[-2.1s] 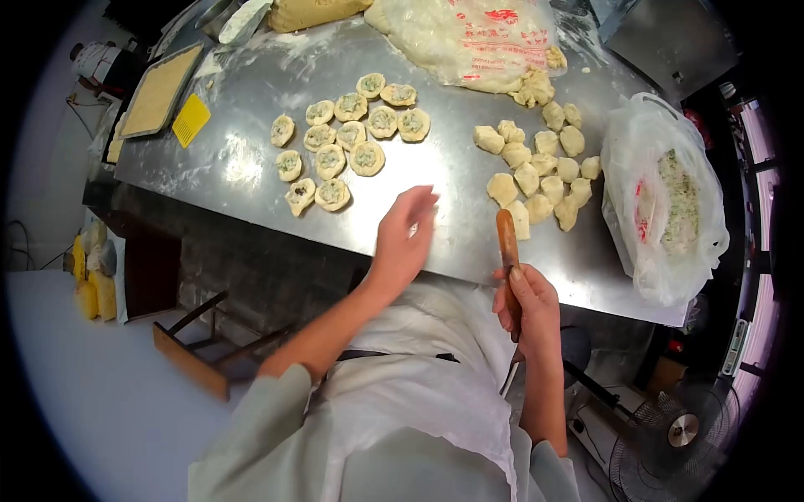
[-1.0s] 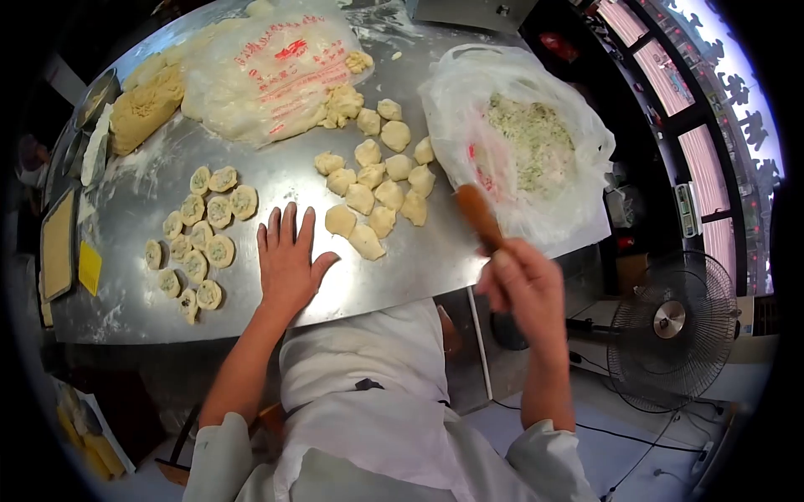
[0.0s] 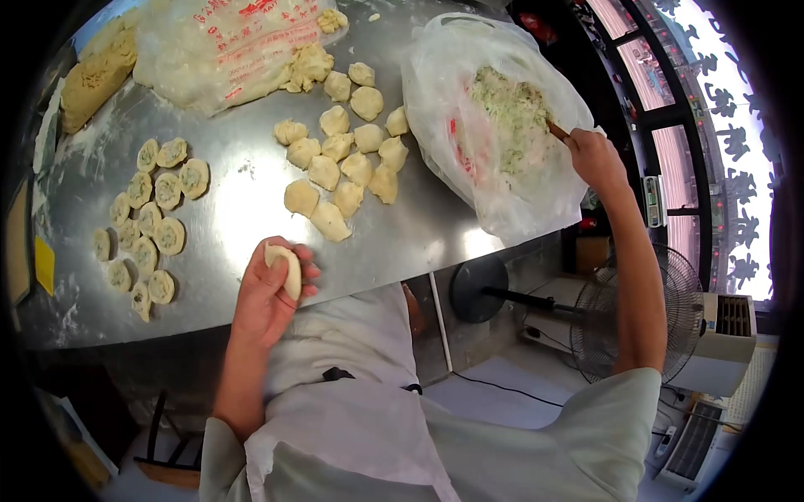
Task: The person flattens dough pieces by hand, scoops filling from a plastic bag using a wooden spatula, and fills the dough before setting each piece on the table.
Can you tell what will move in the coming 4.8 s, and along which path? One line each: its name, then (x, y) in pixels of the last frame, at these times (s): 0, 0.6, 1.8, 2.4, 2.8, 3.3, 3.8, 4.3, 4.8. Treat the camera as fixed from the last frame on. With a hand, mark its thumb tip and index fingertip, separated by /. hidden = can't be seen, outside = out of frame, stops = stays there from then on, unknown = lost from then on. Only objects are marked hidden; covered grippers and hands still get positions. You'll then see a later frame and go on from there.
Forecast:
wooden spatula: (558, 131) (536, 136) (331, 226) (319, 242) (466, 209) (524, 120) (514, 159) (272, 257) (230, 275)
dough piece: (285, 269) (311, 282) (310, 222) (295, 226) (304, 234) (328, 269) (320, 242) (251, 244) (216, 267)
left hand: (278, 259)/(288, 245) (306, 273)/(320, 253) (280, 205)/(311, 183) (291, 224)/(295, 193) (273, 223)/(306, 203) (296, 247)/(344, 234) (285, 217)/(330, 208) (223, 232)/(244, 211) (189, 261)/(208, 239)
right hand: (569, 139)/(576, 144) (554, 148)/(558, 151) (361, 269)/(349, 232) (345, 282)/(337, 252) (480, 257)/(477, 230) (542, 139)/(539, 138) (533, 186)/(524, 196) (312, 294)/(286, 260) (272, 301)/(243, 277)

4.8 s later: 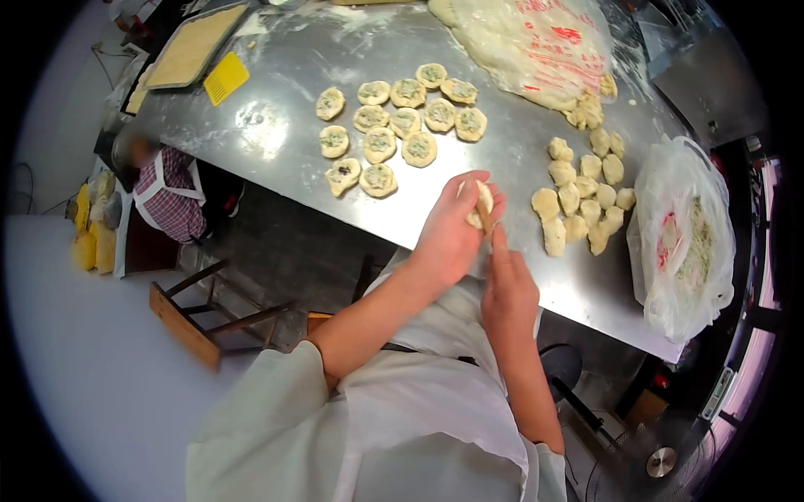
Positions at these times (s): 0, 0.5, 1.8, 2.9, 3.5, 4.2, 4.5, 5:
wooden spatula: (485, 218) (510, 261) (526, 284) (716, 247) (701, 242) (705, 256) (604, 226) (562, 232)
dough piece: (479, 203) (305, 130) (294, 132) stops
dough piece: (560, 149) (560, 149) (492, 201) (523, 221) (528, 238) (547, 235) (586, 215) (522, 198)
left hand: (465, 181)/(484, 178) (294, 113)/(305, 108) (488, 205)/(500, 179) (543, 216)/(539, 209) (546, 232)/(553, 222) (551, 208)/(575, 219) (581, 183)/(605, 194) (527, 184)/(535, 174)
right hand: (501, 263)/(501, 228) (513, 290)/(515, 264) (520, 306)/(528, 283) (720, 272)/(719, 272) (706, 265)/(705, 264) (707, 278)/(701, 279) (601, 271)/(616, 238) (561, 270)/(571, 243)

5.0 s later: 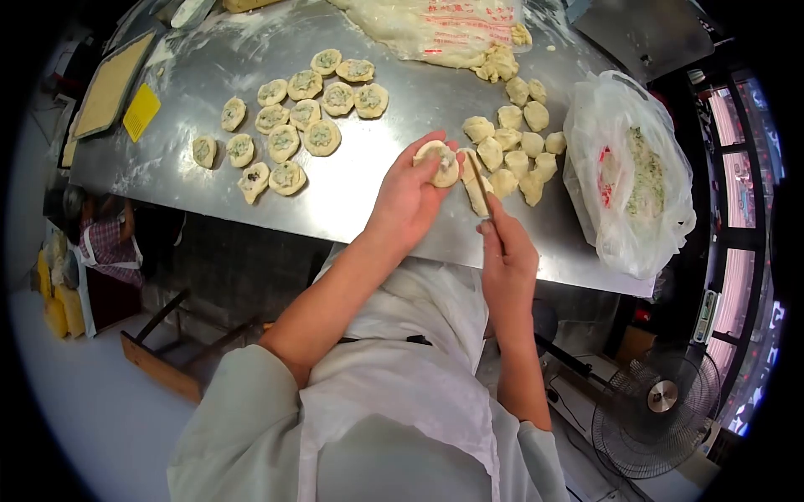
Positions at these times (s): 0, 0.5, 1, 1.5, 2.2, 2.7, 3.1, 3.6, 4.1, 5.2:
wooden spatula: (480, 188) (430, 207) (482, 226) (512, 250) (659, 214) (668, 180) (667, 180) (669, 188) (661, 197) (640, 192)
dough piece: (437, 163) (405, 172) (319, 164) stops
dough piece: (466, 161) (466, 161) (466, 161) (471, 164) (436, 182) (410, 197) (396, 186) (413, 193) stops
left hand: (432, 146)/(443, 135) (382, 158)/(404, 147) (319, 188)/(311, 162) (468, 168)/(472, 147) (456, 198)/(456, 155) (414, 192)/(416, 181) (400, 172)/(405, 163) (418, 184)/(424, 175) (419, 185)/(430, 174) (424, 187)/(435, 170)
right hand: (488, 228)/(492, 198) (456, 249)/(447, 211) (481, 256)/(479, 234) (505, 276)/(506, 254) (659, 247)/(664, 227) (675, 194)/(673, 193) (680, 201)/(677, 201) (678, 203)/(676, 205) (663, 204)/(662, 209) (646, 201)/(649, 204)

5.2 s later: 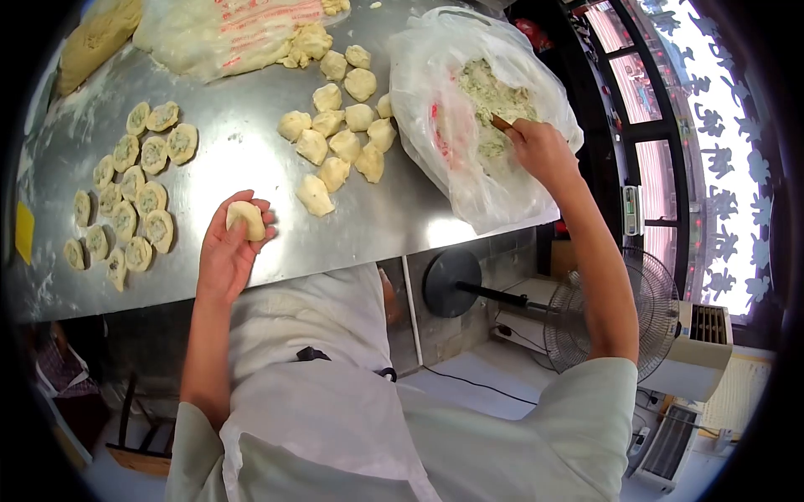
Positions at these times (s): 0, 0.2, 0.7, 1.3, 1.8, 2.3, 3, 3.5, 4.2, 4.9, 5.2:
wooden spatula: (502, 125) (496, 131) (496, 160) (504, 160) (289, 206) (264, 202) (328, 232) (348, 249) (513, 102) (523, 74) (501, 84)
dough piece: (246, 220) (246, 218) (246, 216) (295, 186) (277, 177) (254, 176) (172, 182) stops
dough piece: (294, 124) (294, 124) (294, 124) (294, 124) (294, 124) (294, 124) (294, 124) (302, 123) (281, 160) (261, 202) (258, 202)
left hand: (240, 219)/(251, 193) (241, 220)/(251, 195) (241, 217)/(251, 193) (274, 181)/(300, 160) (251, 177)/(267, 154) (238, 187)/(242, 161) (199, 235)/(219, 228) (288, 140)/(309, 120) (302, 187)/(287, 141) (267, 194)/(264, 185) (263, 203)/(260, 189)
right hand: (512, 132)/(518, 135) (506, 142)/(513, 144) (506, 171)/(508, 170) (517, 178)/(497, 190) (323, 254)/(306, 209) (297, 252)/(283, 210) (333, 264)/(327, 240) (353, 284)/(352, 254) (534, 123)/(533, 120) (532, 85)/(530, 80) (518, 101)/(517, 100)

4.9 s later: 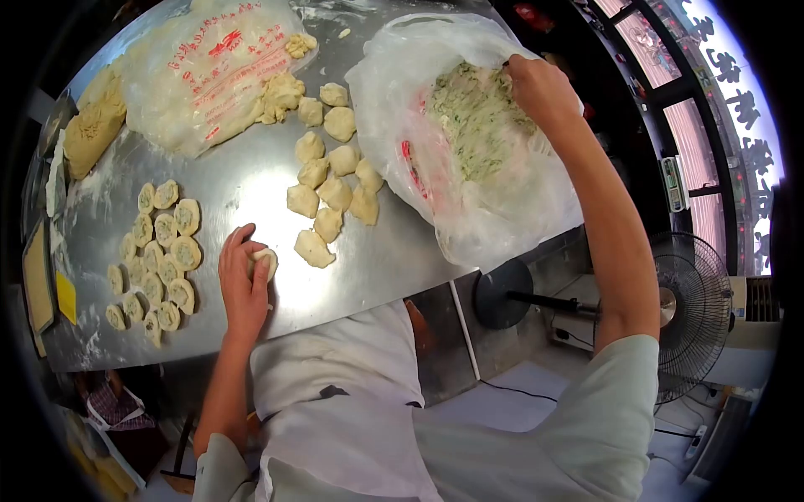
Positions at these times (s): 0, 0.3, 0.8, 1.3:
wooden spatula: (507, 67) (484, 86) (491, 131) (515, 153)
dough piece: (264, 262) (260, 263) (247, 268) (372, 163)
left hand: (263, 257)/(260, 248) (261, 266)/(257, 252) (251, 270)/(238, 277) (341, 146)/(377, 135)
right hand: (520, 76)/(517, 72) (508, 100)/(508, 99) (503, 145)/(509, 158) (522, 183)/(515, 183)

